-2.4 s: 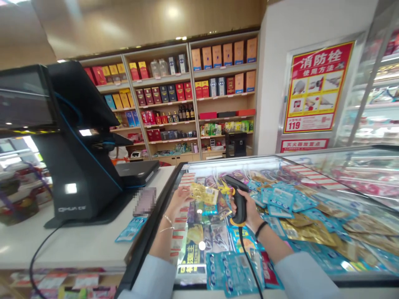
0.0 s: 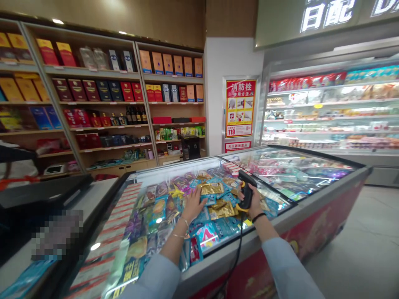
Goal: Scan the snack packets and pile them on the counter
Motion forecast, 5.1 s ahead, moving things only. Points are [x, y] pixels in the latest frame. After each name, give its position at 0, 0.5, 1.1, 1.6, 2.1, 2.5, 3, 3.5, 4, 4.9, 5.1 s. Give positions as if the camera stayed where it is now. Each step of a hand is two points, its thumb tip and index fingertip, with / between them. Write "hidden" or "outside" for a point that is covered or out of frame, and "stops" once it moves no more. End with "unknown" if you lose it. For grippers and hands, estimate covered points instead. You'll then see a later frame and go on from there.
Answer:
black and yellow barcode scanner: [247, 189] [249, 192] [249, 191] [252, 193] [183, 193] [176, 195] [180, 193] [172, 202] [172, 201] [173, 203] [174, 198]
blue snack packet: [172, 264] [172, 264] [172, 264] [172, 264] [172, 264] [168, 257] [155, 206] [136, 193] [138, 191] [133, 204] [130, 202]
blue snack packet: [158, 272] [158, 272] [158, 272] [158, 272] [158, 272] [152, 272] [149, 217] [139, 209] [138, 206] [132, 218] [132, 218]
left hand: [207, 196]/[202, 187] [207, 201]/[203, 187] [211, 204]/[206, 187] [192, 196]/[189, 185] [161, 274]/[166, 250] [159, 266]/[162, 248] [149, 208]/[148, 204] [131, 202]/[130, 199] [130, 201]/[132, 202] [127, 210]/[127, 209] [124, 207]/[124, 207]
right hand: [247, 185]/[242, 185] [251, 186]/[246, 188] [251, 186]/[246, 188] [252, 187]/[246, 187] [181, 188]/[177, 191] [175, 189]/[170, 192] [179, 187]/[176, 189] [169, 194]/[166, 200] [170, 194]/[166, 202] [170, 195]/[169, 200] [172, 191]/[169, 197]

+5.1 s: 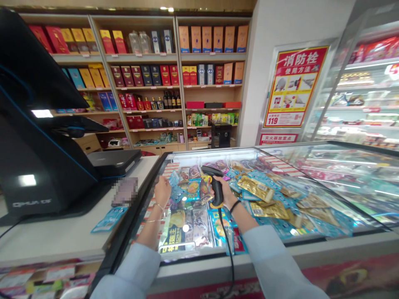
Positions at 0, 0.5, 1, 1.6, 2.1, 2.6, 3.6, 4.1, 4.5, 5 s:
black and yellow barcode scanner: [216, 184] [277, 177] [292, 192] [255, 163] [211, 189] [208, 189] [205, 192] [204, 192] [212, 186] [320, 203]
blue snack packet: [174, 179] [244, 171] [258, 178] stops
blue snack packet: [176, 194] [176, 194] [176, 194] [176, 194] [176, 192] [174, 188] [181, 176] [182, 175] [183, 175] [241, 180]
left hand: [168, 182]/[168, 182] [237, 174]/[235, 171] [251, 185]/[254, 185] [171, 152]/[172, 152] [178, 196]/[171, 189] [173, 197]/[169, 183] [179, 180]/[168, 166] [181, 180]/[172, 167] [182, 179]/[174, 166] [235, 185]/[237, 177]
right hand: [213, 177]/[210, 182] [279, 172]/[273, 173] [291, 184]/[287, 186] [255, 154]/[250, 157] [207, 178]/[203, 185] [204, 182]/[203, 187] [201, 187]/[200, 191] [200, 189]/[199, 192] [209, 180]/[205, 181] [321, 197]/[308, 194]

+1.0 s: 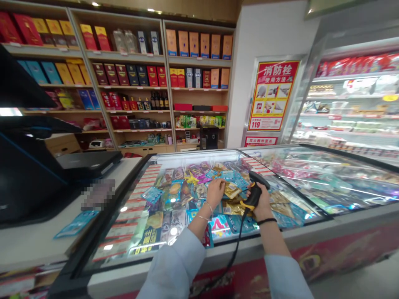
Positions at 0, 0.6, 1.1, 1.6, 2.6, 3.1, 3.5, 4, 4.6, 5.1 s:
black and yellow barcode scanner: [256, 189] [223, 164] [186, 189] [182, 189] [178, 192] [176, 192] [183, 185] [271, 198] [276, 206] [279, 207]
blue snack packet: [153, 194] [153, 194] [154, 193] [152, 189] [158, 177] [159, 176] [160, 176] [210, 179] [228, 181] [229, 181]
left hand: [224, 184]/[227, 184] [145, 154]/[147, 153] [155, 197]/[149, 190] [150, 198]/[147, 185] [156, 181]/[146, 168] [158, 181]/[149, 168] [159, 180]/[151, 167] [205, 184]/[208, 177] [230, 190]/[226, 182] [233, 190]/[228, 178]
right hand: [255, 183]/[253, 184] [222, 156]/[219, 158] [182, 179]/[179, 185] [178, 182]/[177, 187] [173, 187]/[174, 191] [172, 189]/[172, 191] [181, 180]/[178, 182] [272, 192]/[263, 190] [276, 199]/[270, 199] [283, 204]/[274, 202]

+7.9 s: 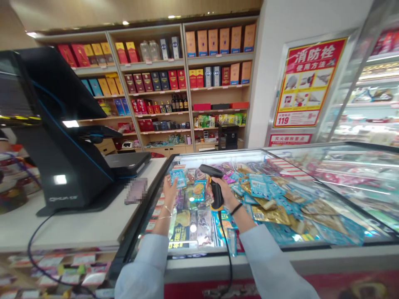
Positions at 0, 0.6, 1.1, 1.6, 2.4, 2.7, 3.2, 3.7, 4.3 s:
black and yellow barcode scanner: [215, 184] [313, 191] [318, 206] [319, 205] [321, 204] [318, 204] [324, 205] [304, 201] [305, 187]
gold snack packet: [262, 200] [262, 200] [262, 200] [262, 200] [262, 200] [255, 198] [248, 170] [257, 169] [245, 162]
blue snack packet: [178, 178] [257, 181] [267, 183] [269, 183] [272, 189] stops
left hand: [177, 177]/[173, 177] [246, 178]/[242, 169] [258, 188]/[254, 181] [261, 189]/[256, 182] [236, 180]/[237, 183] [239, 179]/[238, 183] [238, 173]/[233, 176] [247, 174]/[242, 177] [236, 169]/[232, 172]
right hand: [212, 178]/[210, 182] [312, 182]/[305, 183] [317, 197]/[309, 200] [319, 198]/[314, 200] [324, 199]/[313, 199] [322, 199]/[310, 198] [329, 200]/[315, 198] [306, 194]/[295, 193] [301, 179]/[296, 181]

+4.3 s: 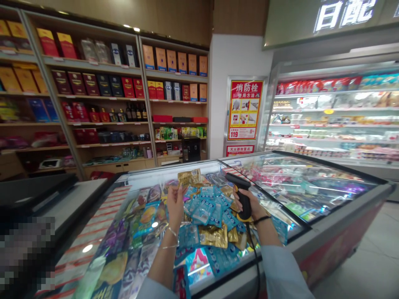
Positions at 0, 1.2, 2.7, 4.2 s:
black and yellow barcode scanner: [243, 196] [240, 199] [114, 229] [118, 231]
gold snack packet: [190, 178] [190, 177] [67, 224] [61, 252]
left hand: [182, 186]/[179, 190] [182, 186]/[180, 190] [61, 228]/[61, 237] [49, 239]/[43, 232]
right hand: [239, 189]/[236, 190] [238, 194]/[234, 196] [111, 221]/[112, 225] [116, 220]/[111, 233]

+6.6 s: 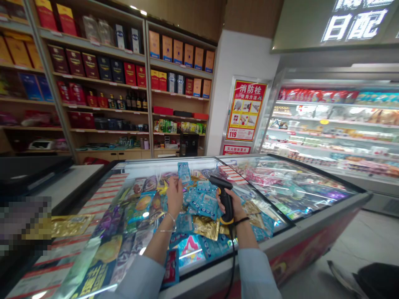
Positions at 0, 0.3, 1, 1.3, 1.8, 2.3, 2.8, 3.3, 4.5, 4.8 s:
black and yellow barcode scanner: [225, 198] [225, 198] [224, 200] [225, 200] [233, 197] [173, 198] [86, 230] [87, 234] [173, 191] [222, 192]
blue snack packet: [184, 172] [184, 170] [183, 170] [184, 170] [170, 169] [83, 187] [38, 242] [48, 247] [39, 250] [39, 250]
left hand: [181, 178]/[181, 180] [181, 178]/[180, 180] [181, 177]/[180, 180] [181, 178]/[180, 180] [168, 177]/[167, 177] [75, 200]/[74, 201] [15, 247]/[14, 243] [18, 251]/[8, 249] [106, 197]/[101, 192] [174, 188]/[174, 184]
right hand: [225, 189]/[220, 193] [225, 190]/[219, 193] [224, 191]/[219, 197] [225, 191]/[220, 197] [234, 188]/[227, 191] [174, 188]/[166, 193] [91, 211]/[79, 224] [92, 214]/[79, 229] [176, 180]/[168, 185] [225, 184]/[218, 186]

